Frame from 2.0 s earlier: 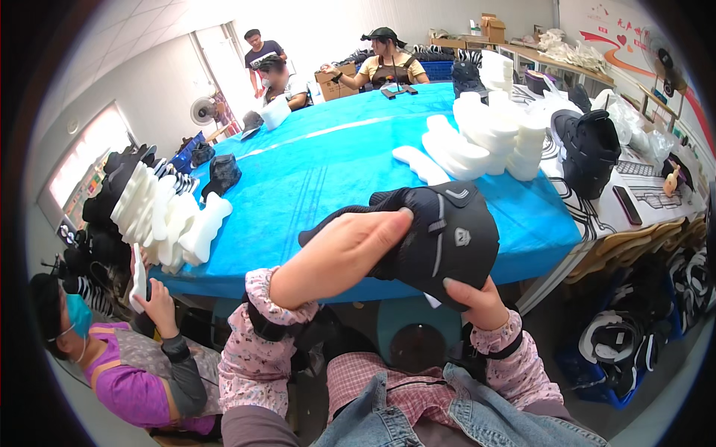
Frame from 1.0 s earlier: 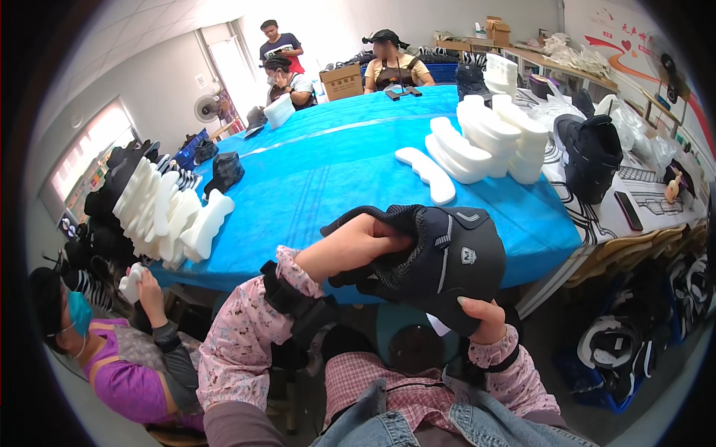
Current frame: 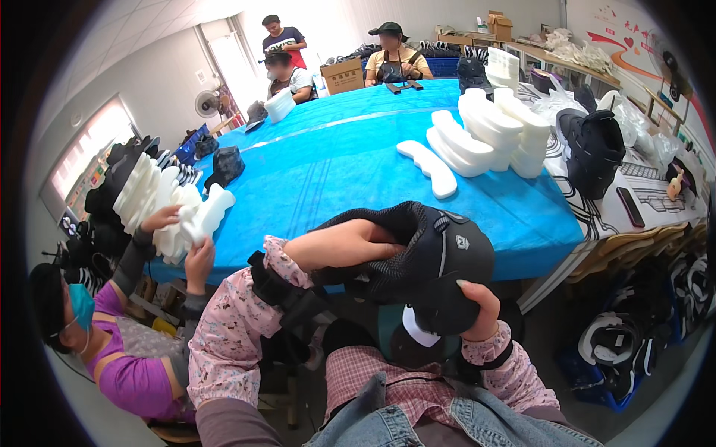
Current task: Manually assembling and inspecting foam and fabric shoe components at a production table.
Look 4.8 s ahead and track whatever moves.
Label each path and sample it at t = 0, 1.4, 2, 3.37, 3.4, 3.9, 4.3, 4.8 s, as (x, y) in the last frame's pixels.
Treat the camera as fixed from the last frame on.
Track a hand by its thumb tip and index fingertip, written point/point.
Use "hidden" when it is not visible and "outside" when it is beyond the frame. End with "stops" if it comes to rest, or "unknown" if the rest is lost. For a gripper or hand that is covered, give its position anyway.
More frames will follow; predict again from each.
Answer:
black fabric shoe upper with white rim: (425, 265) (429, 257) (403, 237) (402, 212) (402, 212) (389, 180) (375, 197) (384, 200)
left hand: (400, 249)/(397, 253) (319, 136)/(326, 123) (403, 240)/(382, 189) (408, 250)/(399, 219) (407, 249)/(398, 219) (407, 231)/(395, 222) (385, 237)/(385, 230) (386, 245)/(388, 229)
right hand: (464, 285)/(434, 292) (490, 263)/(459, 259) (443, 225)/(419, 216) (424, 226)/(418, 214) (421, 227)/(415, 215) (426, 225)/(441, 198) (394, 240)/(386, 215) (397, 247)/(402, 230)

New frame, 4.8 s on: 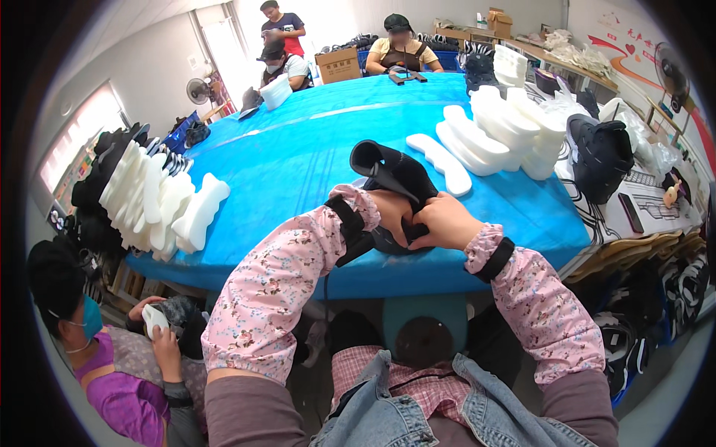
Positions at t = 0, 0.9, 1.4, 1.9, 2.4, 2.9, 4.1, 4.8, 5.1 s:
black fabric shoe upper with white rim: (401, 196) (404, 197) (404, 201) (406, 202) (399, 198) (397, 204) (387, 266) (384, 228) (391, 244)
left hand: (402, 243)/(402, 226) (395, 238)/(400, 220) (396, 237)/(402, 219) (397, 237)/(401, 220) (398, 236)/(398, 224) (396, 237)/(402, 224) (409, 276)/(413, 242) (381, 240)/(377, 202) (395, 266)/(385, 246)
right hand: (414, 245)/(419, 228) (411, 212)/(396, 204) (400, 213)/(394, 208) (424, 224)/(413, 212) (419, 234)/(417, 221) (409, 237)/(410, 226) (358, 218)/(385, 218) (390, 158)/(412, 167) (385, 183)/(411, 192)

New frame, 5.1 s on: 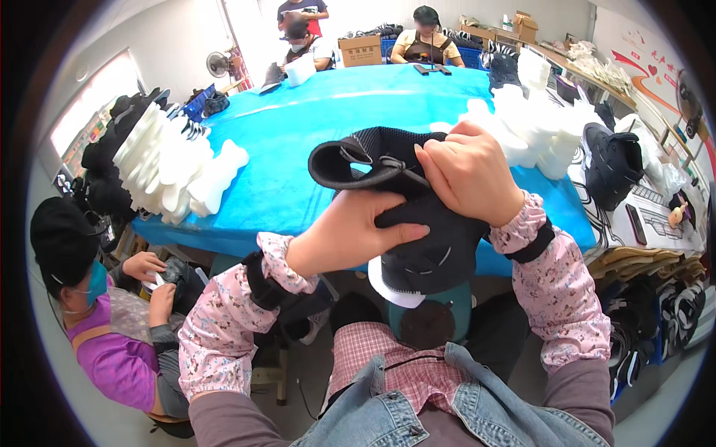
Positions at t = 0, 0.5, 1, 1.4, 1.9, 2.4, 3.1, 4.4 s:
black fabric shoe upper with white rim: (416, 212) (410, 205) (412, 221) (427, 229) (431, 219) (456, 206) (502, 233) (533, 214)
left hand: (418, 234)/(409, 215) (426, 247)/(421, 222) (405, 284)/(421, 260) (396, 297)/(407, 265) (377, 224)/(386, 207) (331, 181)/(316, 162) (478, 214)/(491, 195) (472, 186)/(466, 160)
right hand: (417, 153)/(440, 165) (460, 158)/(476, 119) (501, 220)/(471, 209) (515, 226)/(475, 215) (499, 237)/(464, 223) (510, 255)/(478, 228) (535, 282)/(510, 227) (564, 272)/(565, 242)

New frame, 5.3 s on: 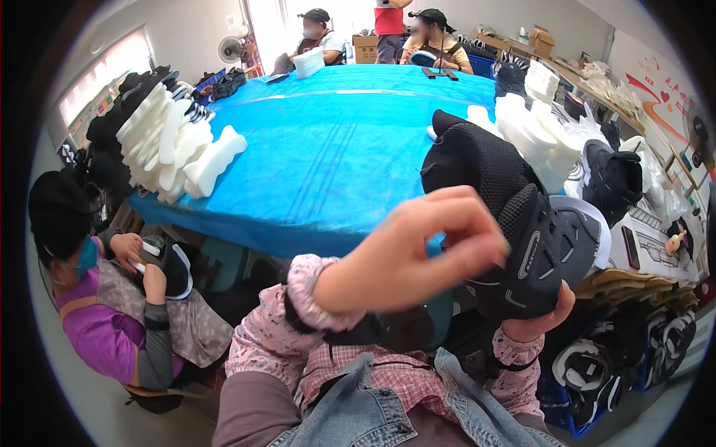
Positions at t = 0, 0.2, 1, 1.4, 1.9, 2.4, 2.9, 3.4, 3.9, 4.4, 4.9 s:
black fabric shoe upper with white rim: (515, 223) (504, 228) (500, 236) (503, 237) (503, 218) (515, 216) (518, 215) (515, 206) (516, 213) (491, 203) (428, 193)
left hand: (490, 265)/(484, 261) (448, 196)/(465, 194) (465, 180)/(474, 187) (474, 184)/(477, 190) (464, 201)/(463, 179) (470, 244)/(461, 200) (460, 254)/(456, 217) (481, 249)/(472, 209) (472, 270)/(473, 221) (457, 244)/(447, 216) (403, 227)/(407, 211)
right hand: (537, 305)/(548, 270) (548, 295)/(539, 256) (531, 298)/(516, 236) (522, 303)/(513, 229) (525, 250)/(504, 244) (509, 254)/(497, 231) (496, 248)/(497, 216) (539, 265)/(521, 227) (518, 263)/(517, 225) (489, 245)/(485, 216) (435, 233)/(431, 205)

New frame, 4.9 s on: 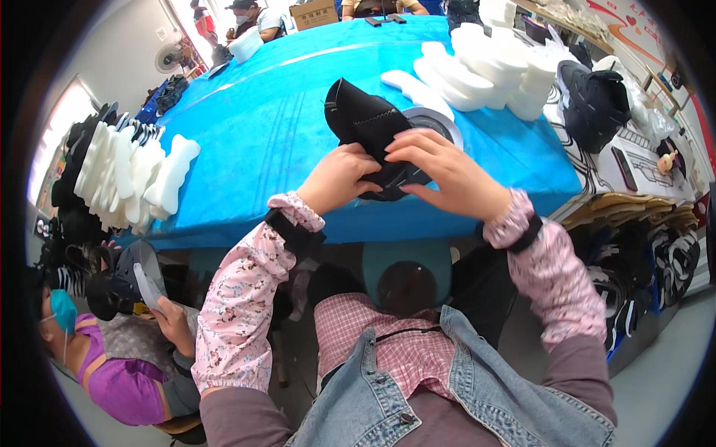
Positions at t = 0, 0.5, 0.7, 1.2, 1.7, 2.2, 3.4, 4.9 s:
black fabric shoe upper with white rim: (392, 145) (384, 147) (383, 148) (393, 148) (397, 145) (392, 147) (419, 178) (392, 169)
left hand: (374, 188)/(374, 169) (367, 162)/(371, 164) (376, 161)/(379, 164) (372, 163)/(371, 165) (363, 164)/(364, 166) (357, 165)/(360, 168) (414, 189)/(397, 154) (366, 194)/(353, 174)
right hand: (409, 187)/(396, 159) (398, 185)/(396, 168) (396, 186)/(390, 167) (396, 191)/(387, 174) (390, 195)/(391, 175) (376, 188)/(379, 176) (402, 107)/(428, 119) (443, 204)/(446, 194)

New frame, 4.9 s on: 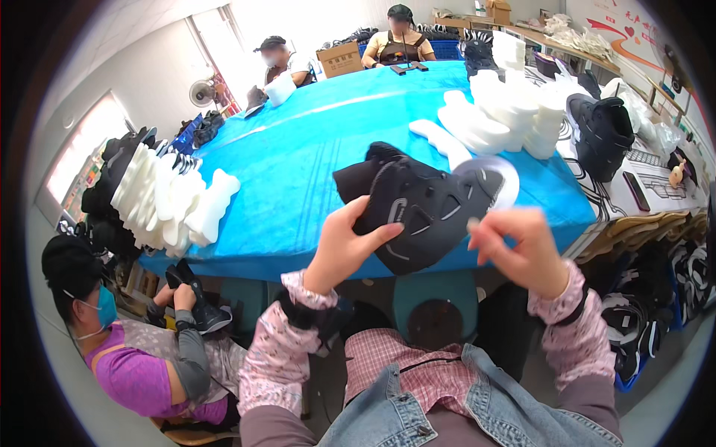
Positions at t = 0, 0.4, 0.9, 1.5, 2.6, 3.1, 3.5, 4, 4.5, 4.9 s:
black fabric shoe upper with white rim: (423, 207) (453, 204) (455, 246) (461, 210) (465, 211) (470, 197) (496, 225) (505, 243) (494, 222) (520, 203)
left hand: (401, 228)/(389, 211) (418, 260)/(402, 225) (387, 271)/(405, 241) (385, 259)/(397, 226) (430, 209)/(445, 206) (420, 230)/(438, 192) (435, 235)/(453, 208) (436, 264)/(455, 227) (448, 245)/(468, 229) (480, 201)/(471, 169)
right hand: (466, 234)/(469, 226) (467, 250)/(460, 233) (462, 300)/(454, 263) (458, 289)/(451, 269) (486, 229)/(472, 213) (501, 243)/(473, 217) (491, 296)/(467, 256) (497, 304)/(472, 256) (514, 269)/(490, 225) (532, 221)/(505, 204)

